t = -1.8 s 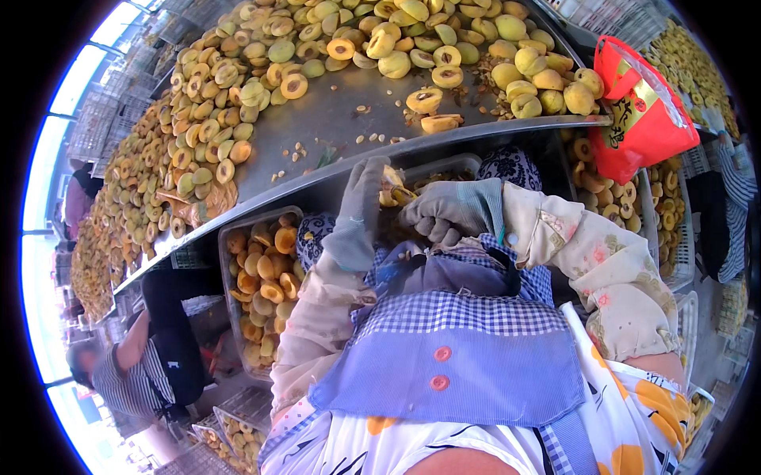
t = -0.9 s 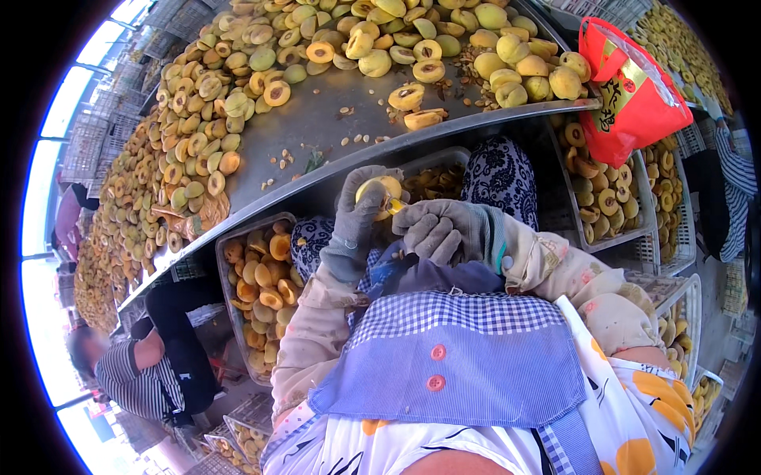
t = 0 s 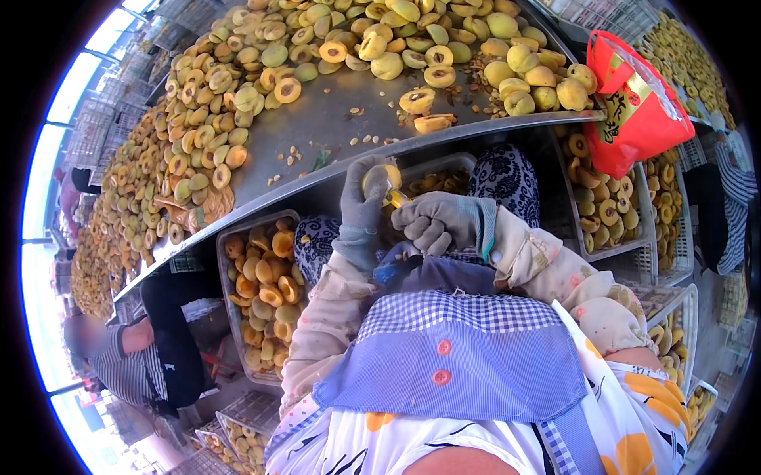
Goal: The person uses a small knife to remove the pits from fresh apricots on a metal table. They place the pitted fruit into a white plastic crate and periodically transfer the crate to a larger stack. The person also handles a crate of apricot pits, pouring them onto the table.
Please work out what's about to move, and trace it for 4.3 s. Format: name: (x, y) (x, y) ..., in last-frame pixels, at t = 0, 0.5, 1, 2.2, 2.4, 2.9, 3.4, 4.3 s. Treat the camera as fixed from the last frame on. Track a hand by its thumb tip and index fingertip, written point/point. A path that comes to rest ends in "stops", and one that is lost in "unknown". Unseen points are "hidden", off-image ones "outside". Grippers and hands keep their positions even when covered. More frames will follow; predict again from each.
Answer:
yellow-handled pitting knife: (397, 198) (404, 206) (401, 196) (431, 196) (425, 197) (419, 200) (436, 201) (411, 198)
yellow apricot half: (383, 180) (396, 188) (393, 172) (252, 367) hidden hidden hidden hidden
left hand: (377, 171)/(381, 161) (380, 164)/(391, 165) (367, 146)/(385, 152) (265, 349)/(259, 346) (303, 366)/(288, 369) (323, 373)/(311, 373) (274, 277)/(255, 264) (253, 308)/(235, 308)
right hand: (404, 224)/(406, 219) (409, 235)/(412, 232) (397, 220)/(392, 213) (441, 212)/(443, 199) (429, 213)/(432, 204) (425, 218)/(428, 207) (443, 215)/(443, 208) (418, 215)/(419, 211)

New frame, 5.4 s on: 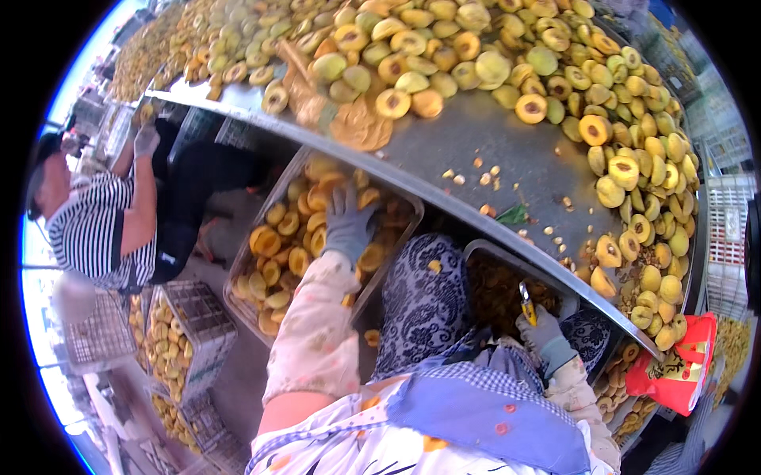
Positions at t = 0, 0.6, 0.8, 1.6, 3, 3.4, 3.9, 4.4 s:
yellow-handled pitting knife: (528, 306) (524, 317) (533, 316) (567, 286) (550, 355) (554, 351) (521, 322) (523, 327)
yellow apricot half: (593, 129) (593, 129) (555, 117) (582, 281) hidden hidden hidden hidden
left hand: (373, 221)/(374, 204) (508, 75)/(494, 53) (541, 108)/(524, 97) (547, 214)/(563, 230) (566, 332)/(567, 318) (568, 315)/(575, 305) (339, 222)/(331, 214) (583, 130)/(599, 115)
right hand: (519, 321)/(526, 313) (517, 330)/(524, 326) (525, 328)/(533, 322) (559, 307)/(577, 284) (555, 373)/(564, 375) (558, 358)/(570, 367) (525, 335)/(530, 326) (519, 337)/(522, 330)

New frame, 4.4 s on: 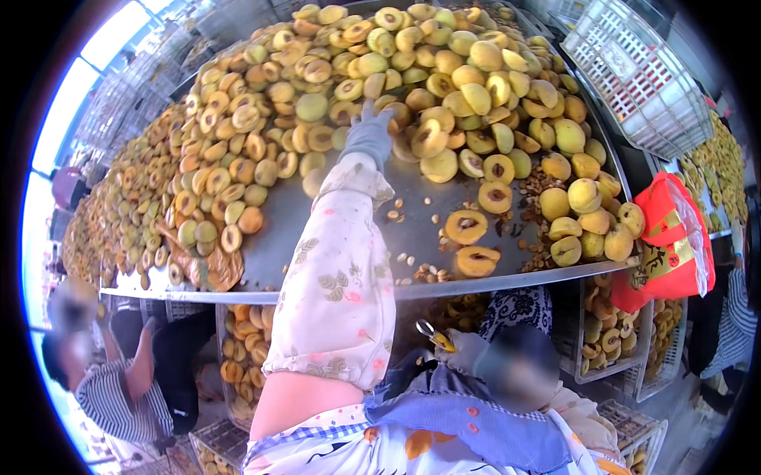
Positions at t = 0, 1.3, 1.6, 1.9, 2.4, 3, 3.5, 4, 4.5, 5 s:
yellow-handled pitting knife: (439, 338) (416, 369) (425, 332) (441, 326) (431, 329) (410, 298) (418, 325) (414, 334) (425, 358) (420, 362)
yellow apricot half: (396, 115) (406, 343) (293, 324) (242, 310) hidden hidden hidden hidden hidden hidden
yellow apricot half: hidden hidden hidden hidden hidden (381, 288) (394, 314) (403, 325) (414, 345) (416, 332)
yellow apricot half: (231, 239) (231, 239) (231, 239) (231, 239) (239, 239) (244, 232) stops
orange apricot half, skin side up: (250, 220) (250, 220) (250, 220) (250, 220) (293, 231) (300, 238) stops
left hand: (383, 132)/(389, 105) (399, 319)/(411, 318) (266, 313)/(283, 298) (249, 306)/(237, 294) (290, 208)/(271, 194) (341, 274)/(373, 265) (364, 295)/(386, 287) (386, 307)/(399, 300) (419, 334)/(424, 331) (404, 305)/(422, 311)
right hand: (434, 352)/(445, 340) (426, 389)/(436, 388) (429, 351)/(439, 334) (443, 343)/(451, 325) (433, 343)/(446, 329) (411, 317)/(423, 296) (412, 353)/(412, 319) (405, 366)/(400, 338) (430, 368)/(437, 384) (437, 374)/(446, 376)

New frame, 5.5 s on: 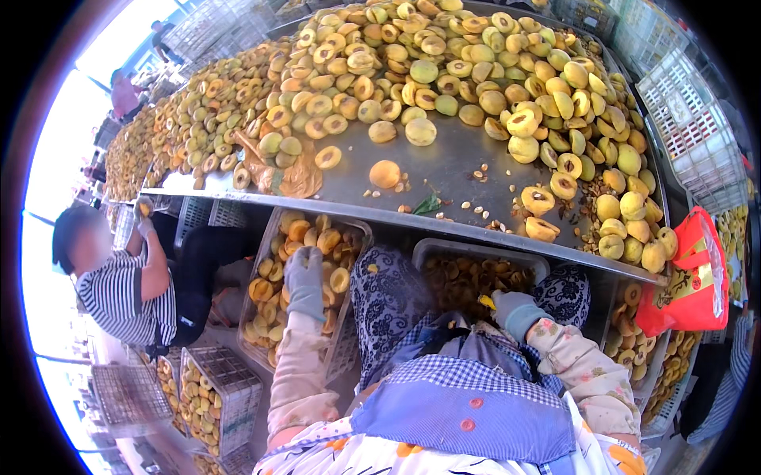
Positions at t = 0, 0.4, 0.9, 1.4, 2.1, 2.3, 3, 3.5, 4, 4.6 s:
yellow-handled pitting knife: (486, 302) (479, 303) (461, 239) (472, 271) (480, 308) (476, 291) (481, 296) (482, 282) (484, 254) (471, 287)
yellow apricot half: (328, 157) (336, 163) (443, 220) (460, 259) (474, 285) (467, 267) hidden hidden hidden hidden
yellow apricot half: (335, 123) (335, 123) (335, 123) (335, 123) (335, 123) (335, 123) (335, 123) (382, 132) (462, 234) (466, 258)
left hand: (315, 247)/(309, 242) (338, 159)/(324, 153) (412, 186)/(438, 193) (439, 222)/(456, 226) (480, 265)/(484, 263) (462, 242)/(472, 248) (333, 193)/(327, 185) (389, 132)/(386, 128) (447, 211)/(468, 202) (453, 239)/(471, 236)
right hand: (495, 312)/(500, 301) (477, 317)/(487, 312) (461, 257)/(471, 233) (470, 297)/(482, 269) (480, 320)/(497, 328) (482, 316)/(491, 319) (485, 310)/(492, 297) (477, 295)/(483, 283) (483, 277)/(495, 255) (464, 313)/(467, 291)

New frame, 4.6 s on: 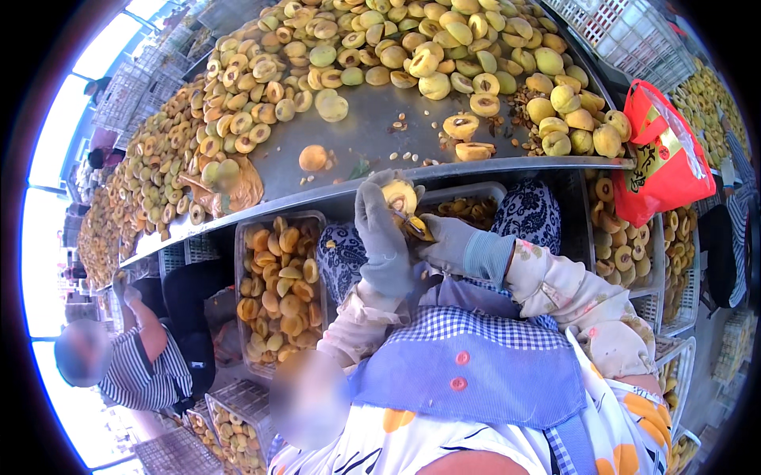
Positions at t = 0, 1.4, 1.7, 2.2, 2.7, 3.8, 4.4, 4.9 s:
yellow-handled pitting knife: (415, 226) (444, 244) (446, 242) (432, 174) (421, 206) hidden hidden hidden
yellow apricot half: (398, 199) (257, 235) hidden hidden hidden hidden hidden hidden
yellow apricot half: (403, 78) (403, 78) (402, 78) (397, 142) (394, 188) (237, 305) hidden hidden
left hand: (371, 184)/(391, 176) (270, 212)/(261, 203) (385, 82)/(374, 83) (362, 126)/(393, 129) (356, 158)/(391, 158) (249, 307)/(248, 305) (257, 268)/(240, 267) (254, 273)/(247, 271)
right hand: (415, 253)/(414, 232) (451, 252)/(457, 243) (445, 254)/(456, 248) (432, 196)/(438, 172) (422, 228)/(429, 195) (457, 236)/(454, 221) (351, 202)/(339, 197) (329, 203)/(316, 188)

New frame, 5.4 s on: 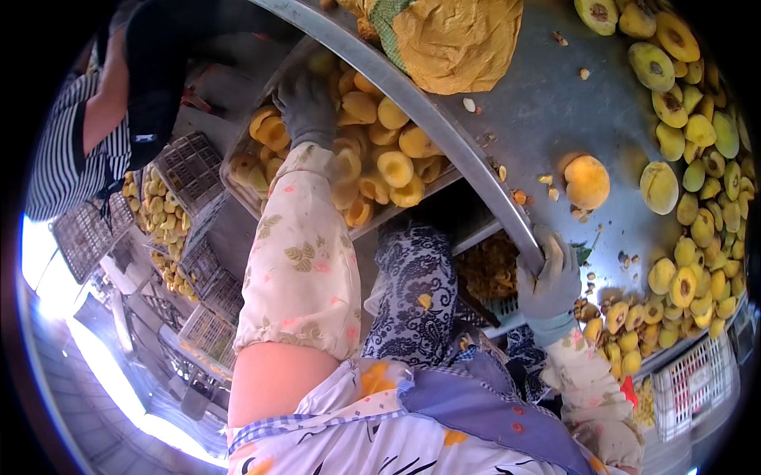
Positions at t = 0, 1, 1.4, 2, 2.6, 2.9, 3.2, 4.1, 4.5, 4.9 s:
left hand: (325, 81)/(317, 71) (319, 87)/(307, 71) (331, 243)/(328, 210) (355, 390)/(363, 377) (351, 386)/(357, 374) (361, 379)/(359, 380) (364, 378)/(362, 378) (398, 434)/(399, 412) (361, 446)/(368, 422) (389, 441)/(410, 415)
right hand: (527, 260)/(543, 231) (521, 263)/(537, 230) (524, 251)/(545, 227) (360, 392)/(375, 374) (366, 408)/(358, 403) (385, 420)/(377, 413) (386, 424)/(374, 414) (393, 440)/(391, 424) (392, 435)/(388, 420) (381, 440)/(387, 426)

